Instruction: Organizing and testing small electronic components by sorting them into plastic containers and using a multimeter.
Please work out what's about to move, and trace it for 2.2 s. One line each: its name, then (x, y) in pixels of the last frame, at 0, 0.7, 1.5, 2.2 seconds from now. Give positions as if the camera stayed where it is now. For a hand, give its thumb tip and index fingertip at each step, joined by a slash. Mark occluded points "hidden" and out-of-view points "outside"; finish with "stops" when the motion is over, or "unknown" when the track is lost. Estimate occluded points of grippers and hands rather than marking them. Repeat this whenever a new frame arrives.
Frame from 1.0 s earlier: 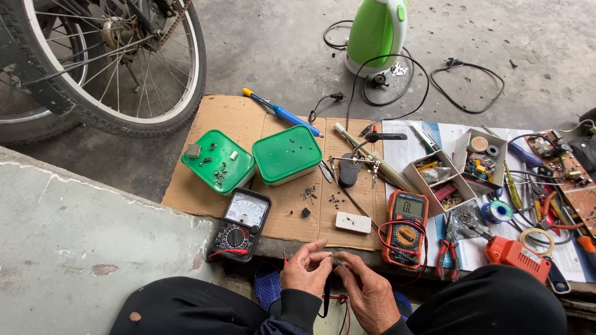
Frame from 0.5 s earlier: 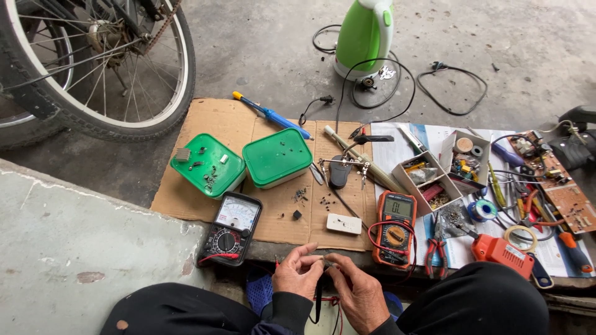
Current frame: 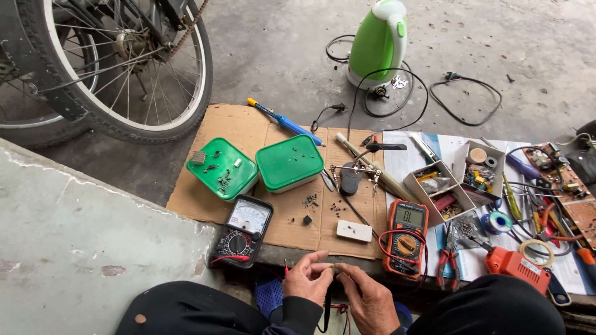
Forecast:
black multimeter probe: (328, 301) (329, 299) (237, 236) (335, 311)
left hand: (329, 274)/(325, 255) (330, 274)/(327, 257) (199, 241)/(201, 222) (337, 276)/(344, 276)
right hand: (344, 283)/(339, 268) (345, 279)/(340, 267) (515, 257)/(513, 234) (391, 278)/(383, 263)

